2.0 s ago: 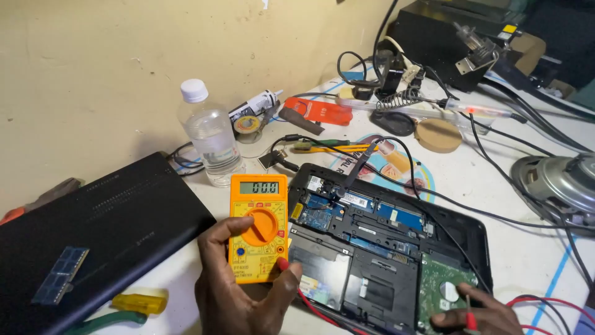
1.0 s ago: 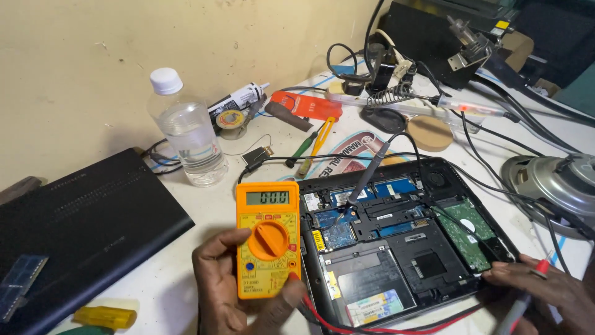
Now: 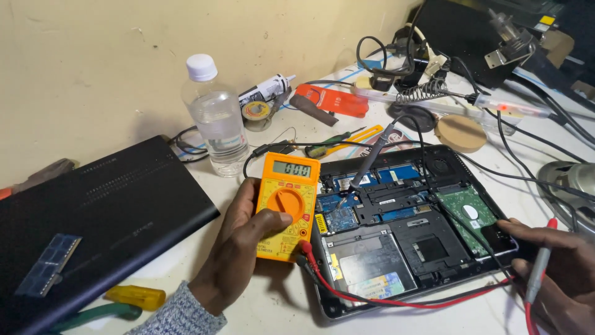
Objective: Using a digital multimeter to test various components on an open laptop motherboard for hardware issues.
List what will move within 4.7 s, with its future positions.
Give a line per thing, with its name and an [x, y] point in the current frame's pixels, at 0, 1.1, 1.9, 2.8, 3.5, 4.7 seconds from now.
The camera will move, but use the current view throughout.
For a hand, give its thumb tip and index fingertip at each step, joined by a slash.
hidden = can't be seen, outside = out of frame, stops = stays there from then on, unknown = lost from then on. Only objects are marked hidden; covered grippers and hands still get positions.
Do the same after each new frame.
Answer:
red and grey test probe: [541, 262] [464, 240] [410, 244] [412, 241] [405, 247] [397, 249]
left hand: [286, 215]/[287, 193] [281, 215]/[271, 194] [298, 225]/[270, 191] [299, 222]/[269, 189] [302, 223]/[273, 188] [302, 217]/[275, 185]
right hand: [516, 267]/[517, 235] [416, 233]/[415, 216] [371, 241]/[372, 234] [372, 238]/[363, 232] [367, 247]/[356, 236] [362, 251]/[351, 243]

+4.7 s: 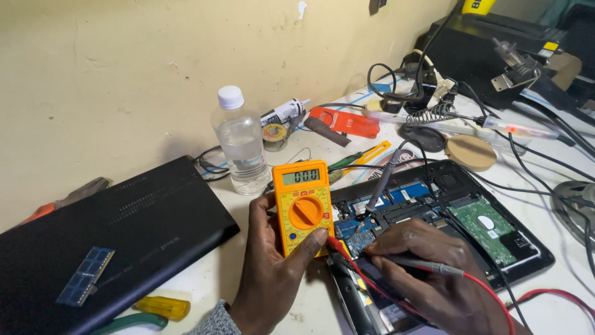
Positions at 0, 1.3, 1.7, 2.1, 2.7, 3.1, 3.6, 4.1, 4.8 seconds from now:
red and grey test probe: [415, 262] [413, 266] [410, 266] [409, 266] [419, 258] [415, 248] stops
right hand: [380, 264]/[369, 256] [376, 260]/[371, 255] [374, 260]/[369, 253] [371, 263]/[367, 254] [380, 253]/[374, 248] [376, 248]/[377, 250] stops

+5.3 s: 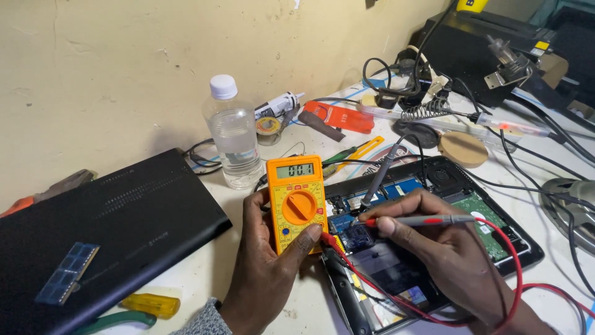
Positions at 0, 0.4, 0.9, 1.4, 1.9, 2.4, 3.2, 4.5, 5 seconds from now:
red and grey test probe: [418, 221] [394, 206] [384, 204] stops
right hand: [379, 221]/[374, 220] [362, 219]/[367, 220] [355, 218]/[366, 223] stops

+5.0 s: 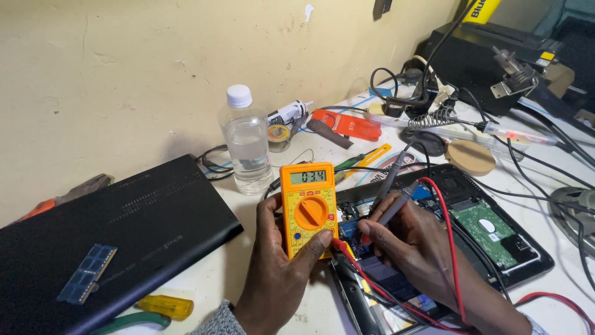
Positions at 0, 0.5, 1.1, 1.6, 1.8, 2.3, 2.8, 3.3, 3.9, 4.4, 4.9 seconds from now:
yellow digital multimeter: [310, 211] [309, 210] [314, 200] [315, 201] [316, 200] [315, 200] [318, 200] [316, 201] [316, 201] [318, 200] [307, 205]
red and grey test probe: [392, 209] [392, 208] [390, 209] [393, 209] [393, 208] [392, 207] [394, 210] [393, 208] [394, 207] [469, 206] [488, 270]
left hand: [327, 231]/[300, 201] [326, 230]/[298, 199] [333, 221]/[302, 190] [334, 223]/[303, 187] [333, 223]/[302, 188] [332, 225]/[301, 190] [337, 226]/[304, 189] [334, 226]/[302, 190] [334, 226]/[304, 192] [335, 223]/[304, 189] [328, 221]/[313, 194]
right hand: [363, 224]/[374, 233] [363, 223]/[375, 231] [362, 224]/[378, 232] [362, 224]/[377, 232] [361, 224]/[376, 229] [362, 223]/[377, 232] [363, 223]/[377, 232] [362, 226]/[376, 229] [360, 224]/[375, 231] [432, 203]/[439, 214] [449, 264]/[435, 263]

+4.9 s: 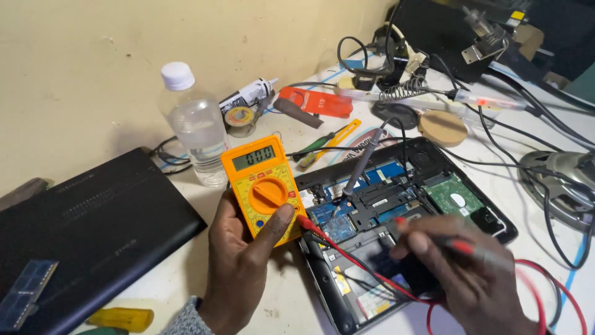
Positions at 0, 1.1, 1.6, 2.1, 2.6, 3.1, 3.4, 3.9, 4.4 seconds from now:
yellow digital multimeter: [266, 193] [296, 250] [313, 253] [320, 257] [282, 221] [285, 220] [287, 220] [281, 222] [290, 226]
red and grey test probe: [456, 245] [394, 274] [393, 293] [388, 304] [391, 311] [464, 247] [443, 243] [439, 254] [390, 260]
open laptop with exposed motherboard: [398, 225] [402, 204] [403, 212] [405, 223] [407, 230] stops
left hand: [288, 209]/[273, 180] [321, 237]/[317, 224] [327, 258]/[321, 250] [339, 268]/[313, 254] [295, 236]/[284, 223] [301, 245]/[283, 210] [305, 241]/[285, 221] [293, 238]/[279, 220] [296, 240]/[288, 222]
right hand: [417, 242]/[404, 242] [381, 284]/[385, 272] [385, 292]/[393, 291] [390, 299]/[392, 305] [386, 324]/[409, 327] [419, 241]/[413, 219] [404, 236]/[391, 223] [398, 238]/[387, 222] [368, 255]/[344, 230]

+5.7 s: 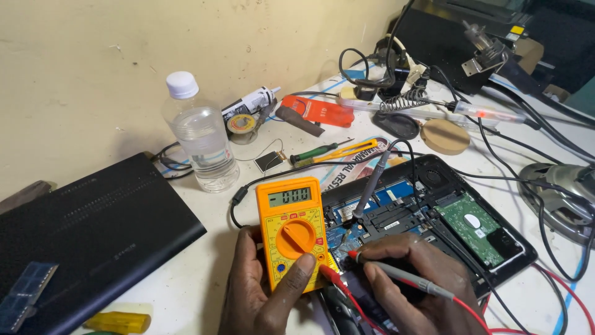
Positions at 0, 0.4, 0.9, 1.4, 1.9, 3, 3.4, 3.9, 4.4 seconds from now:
red and grey test probe: [402, 275] [394, 278] [391, 277] [390, 280] [396, 281] [391, 283] [390, 283] [410, 284] [419, 258]
right hand: [369, 268]/[362, 258] [359, 269]/[356, 262] [358, 269]/[354, 262] [357, 272]/[351, 263] [362, 271]/[357, 262] [358, 273]/[353, 264] [358, 275]/[354, 267] [376, 276]/[369, 269] [376, 259]/[372, 247]

